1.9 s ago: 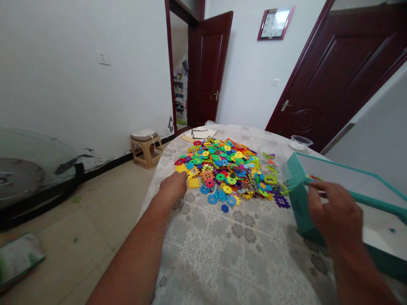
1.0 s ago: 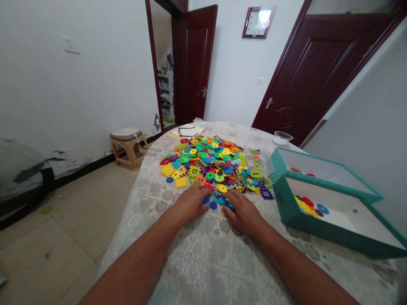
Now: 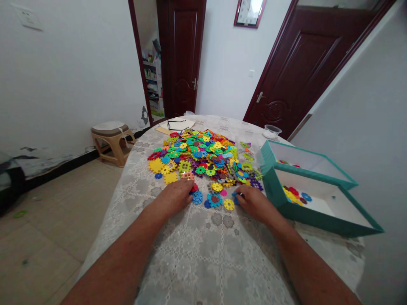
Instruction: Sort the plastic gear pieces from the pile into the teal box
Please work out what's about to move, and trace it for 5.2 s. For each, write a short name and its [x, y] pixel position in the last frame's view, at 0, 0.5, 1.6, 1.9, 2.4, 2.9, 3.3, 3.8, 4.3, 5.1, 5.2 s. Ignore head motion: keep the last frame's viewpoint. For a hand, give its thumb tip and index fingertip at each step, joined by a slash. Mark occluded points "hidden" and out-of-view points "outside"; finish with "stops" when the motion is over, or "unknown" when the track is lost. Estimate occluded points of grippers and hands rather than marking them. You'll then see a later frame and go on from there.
yellow round gear: [229, 204] [227, 204] [246, 176] hidden hidden hidden hidden hidden hidden hidden hidden
blue round gear: [237, 198] [232, 204] [253, 179] [294, 174] hidden hidden hidden hidden hidden hidden hidden
teal square piece: hidden [188, 181] [196, 182] [197, 182] [216, 201] [224, 195] [226, 193] [216, 199] [212, 195] [224, 190] [223, 191]
orange square piece: hidden hidden hidden hidden [188, 177] [194, 179] [198, 181] [196, 184] [197, 180] [216, 193] [216, 193]
red round gear: hidden hidden hidden hidden [188, 184] [189, 183] [196, 188] [195, 203] stops
left hand: [190, 198]/[194, 193] [182, 182]/[186, 182] [190, 181]/[189, 185] [191, 182]/[189, 187] [208, 201]/[212, 203] [186, 187]/[188, 179] [190, 192]/[195, 187] [192, 188]/[195, 187] [194, 186]/[193, 184] [210, 186]/[209, 194] [210, 186]/[210, 192]
right hand: [238, 195]/[235, 199] [235, 206]/[231, 207] [252, 182]/[248, 182] [295, 176]/[292, 175] [226, 202]/[221, 193] [228, 196]/[227, 197] [230, 195]/[227, 194] [218, 208]/[214, 202] [218, 203]/[216, 202] [225, 195]/[218, 188] [225, 196]/[217, 188]

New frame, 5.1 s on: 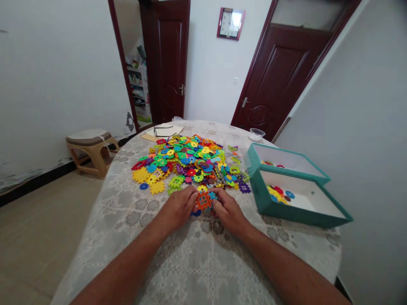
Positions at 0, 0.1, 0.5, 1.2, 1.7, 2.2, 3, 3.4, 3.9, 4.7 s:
orange square piece: [203, 201] [204, 200] [210, 204] [265, 161] hidden hidden hidden hidden hidden hidden
red round gear: [185, 212] [185, 212] [185, 212] [185, 212] [183, 213] [185, 212] [186, 206] [189, 207] [189, 209] [182, 201]
left hand: [198, 194]/[198, 201] [198, 193]/[198, 199] [202, 198]/[200, 203] [188, 198]/[187, 198] [189, 200]/[188, 198] [183, 225]/[192, 204] [183, 212]/[191, 205] [187, 214]/[192, 205] [180, 215]/[188, 208] [184, 206]/[181, 207]
right hand: [214, 201]/[207, 194] [213, 202]/[205, 195] [211, 209]/[202, 195] [269, 157]/[272, 148] [208, 202]/[205, 202] [213, 199]/[215, 205] [264, 152]/[263, 155] [238, 176]/[234, 175] [193, 214]/[195, 207] [201, 219]/[197, 210]

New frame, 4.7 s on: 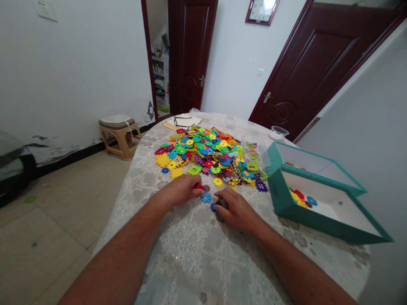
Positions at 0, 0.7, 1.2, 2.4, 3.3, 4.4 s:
red round gear: [200, 188] [204, 199] [207, 199] hidden hidden hidden
light blue round gear: [206, 197] [207, 198] [210, 201] [222, 195] hidden hidden
small dark blue gear: [214, 207] [227, 205] [227, 207] [226, 201] [295, 173] hidden
left hand: [202, 193]/[198, 193] [200, 203]/[210, 191] [201, 204]/[206, 198] [217, 197]/[224, 197] [206, 181]/[211, 181] [208, 186]/[210, 187]
right hand: [217, 208]/[213, 199] [228, 209]/[227, 209] [225, 213]/[223, 213] [226, 182]/[217, 191] [296, 174]/[290, 168] [230, 186]/[226, 182]

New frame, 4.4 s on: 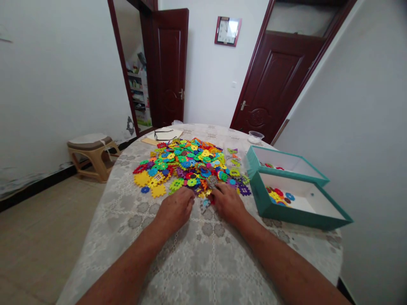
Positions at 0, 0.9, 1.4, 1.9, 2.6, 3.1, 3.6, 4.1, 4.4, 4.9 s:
left hand: [191, 200]/[194, 201] [196, 202]/[199, 187] [191, 193]/[193, 191] [185, 202]/[185, 205] [195, 210]/[202, 212] [201, 212]/[207, 207] [192, 201]/[194, 201] [192, 232]/[196, 213] [196, 221]/[195, 214] [195, 216]/[198, 207]
right hand: [214, 197]/[211, 193] [218, 199]/[215, 194] [216, 204]/[211, 202] [209, 231]/[199, 226] [210, 209]/[208, 209] [207, 215]/[205, 209] [234, 163]/[234, 157] [222, 192]/[218, 189] [220, 207]/[212, 196] [220, 207]/[216, 206]

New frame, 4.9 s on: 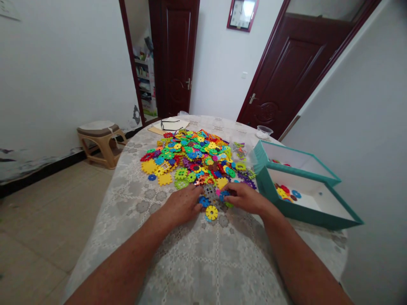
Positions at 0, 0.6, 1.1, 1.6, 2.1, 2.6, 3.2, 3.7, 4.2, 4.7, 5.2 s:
yellow round gear: [212, 213] [218, 212] [253, 171] hidden hidden hidden hidden hidden hidden hidden hidden
gray square piece: [210, 191] [210, 191] [220, 191] [216, 181] [217, 185] [209, 185] [211, 196] [217, 192] [215, 196] stops
magenta square piece: [246, 186] [246, 186] [246, 186] [246, 186] [246, 186] [246, 186] [246, 186] [246, 186] [242, 182] [231, 186] [219, 197]
left hand: [200, 206]/[203, 197] [201, 204]/[206, 197] [212, 201]/[214, 193] [208, 187]/[204, 184] [207, 186]/[210, 189] [206, 193]/[206, 188] [201, 198]/[207, 197] [203, 199]/[210, 195] [203, 199]/[206, 197] [203, 199]/[206, 198] [204, 202]/[209, 198]
right hand: [226, 199]/[221, 197] [221, 215]/[221, 212] [251, 175]/[246, 170] [245, 182]/[236, 171] [215, 193]/[214, 197] [215, 188]/[216, 196] [235, 190]/[236, 190] [217, 196]/[211, 196] [243, 189]/[242, 184] [231, 183]/[224, 184] [217, 190]/[223, 207]

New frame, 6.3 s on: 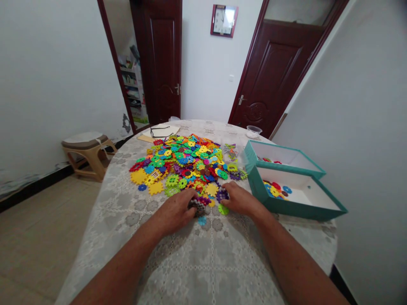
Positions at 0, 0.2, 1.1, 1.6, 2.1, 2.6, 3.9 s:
gray square piece: [198, 206] [198, 205] [199, 199] [240, 167] hidden hidden hidden
dark purple square piece: [222, 195] [222, 196] [201, 197] hidden hidden hidden hidden
lime green round gear: [223, 208] [223, 208] [223, 208] [223, 208] [223, 208] [223, 208] [215, 213]
left hand: [192, 209]/[196, 206] [192, 209]/[197, 206] [197, 203]/[199, 197] [190, 217]/[192, 207] [189, 213]/[190, 211] [190, 211]/[191, 210] [189, 208]/[191, 207]
right hand: [224, 200]/[222, 192] [225, 202]/[225, 193] [203, 209]/[195, 196] [244, 170]/[239, 163] [269, 152]/[270, 141] [269, 155]/[266, 144] [220, 220]/[219, 212]

